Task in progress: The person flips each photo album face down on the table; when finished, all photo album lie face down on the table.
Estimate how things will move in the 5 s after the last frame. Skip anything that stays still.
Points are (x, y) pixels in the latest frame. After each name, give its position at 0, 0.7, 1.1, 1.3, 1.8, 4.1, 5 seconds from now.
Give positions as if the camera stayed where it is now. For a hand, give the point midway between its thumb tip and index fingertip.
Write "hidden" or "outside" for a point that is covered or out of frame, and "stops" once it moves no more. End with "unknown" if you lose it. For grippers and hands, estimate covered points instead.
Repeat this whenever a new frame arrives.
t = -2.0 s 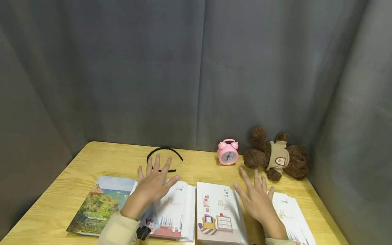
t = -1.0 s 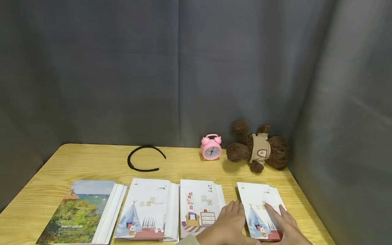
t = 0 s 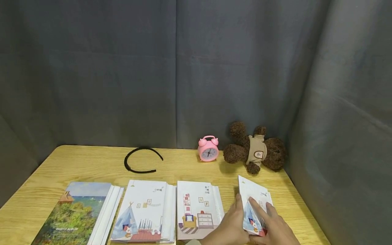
white and blue photo album with tent picture: (257, 204) (252, 201) (257, 200) (258, 201) (263, 204) (262, 215) (261, 213)
left hand: (242, 209) (251, 204) (266, 208) (269, 211) (265, 209) (256, 226) (186, 211)
right hand: (247, 212) (247, 205) (259, 203) (261, 205) (259, 204) (271, 216) (200, 213)

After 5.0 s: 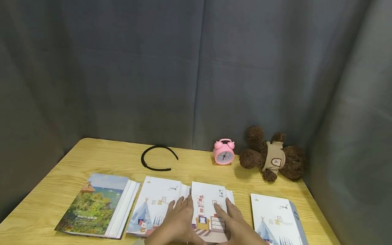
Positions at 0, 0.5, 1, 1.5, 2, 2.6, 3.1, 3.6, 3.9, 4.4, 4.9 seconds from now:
white and pink photo album with living room picture: (213, 211) (213, 211) (212, 204) (216, 198) (226, 198) (225, 198) (227, 198) (225, 204) (224, 209) (221, 211) (221, 212)
left hand: (199, 212) (198, 213) (203, 202) (219, 201) (224, 205) (228, 211) (222, 210) (216, 213) (215, 217) (214, 219) (187, 205)
right hand: (213, 216) (213, 218) (208, 210) (214, 202) (220, 202) (220, 203) (222, 203) (229, 210) (231, 216) (227, 219) (207, 208)

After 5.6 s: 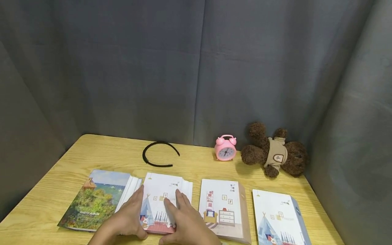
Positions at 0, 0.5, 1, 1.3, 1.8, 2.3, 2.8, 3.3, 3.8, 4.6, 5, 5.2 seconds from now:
white and blue photo album with tent picture: (165, 202) (164, 201) (164, 195) (164, 191) (170, 189) (174, 189) (178, 188) (179, 188) (173, 197) (169, 201) stops
left hand: (149, 204) (149, 202) (154, 195) (158, 191) (175, 193) (180, 193) (182, 204) (182, 196) (168, 206) (160, 209) (138, 198) (111, 190)
right hand: (164, 213) (166, 211) (164, 207) (162, 203) (167, 194) (172, 193) (176, 193) (177, 192) (183, 200) (180, 211) (159, 201) (134, 199)

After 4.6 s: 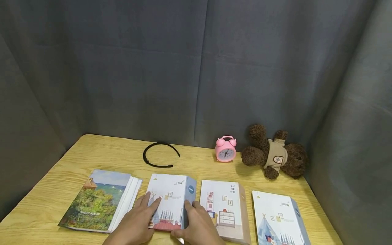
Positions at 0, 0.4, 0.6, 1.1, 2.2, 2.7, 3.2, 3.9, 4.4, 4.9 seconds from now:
green photo album with landscape painting: (102, 200) (102, 200) (102, 200) (104, 200) (104, 191) (112, 186) (121, 185) (123, 185) (123, 186) hidden
left hand: (160, 210) (138, 198) (111, 190) (94, 199) (99, 191) (112, 189) (125, 189) unknown
right hand: (180, 211) (159, 202) (135, 200) (108, 205) (106, 200) (109, 192) (114, 187) (115, 191) (116, 193) unknown

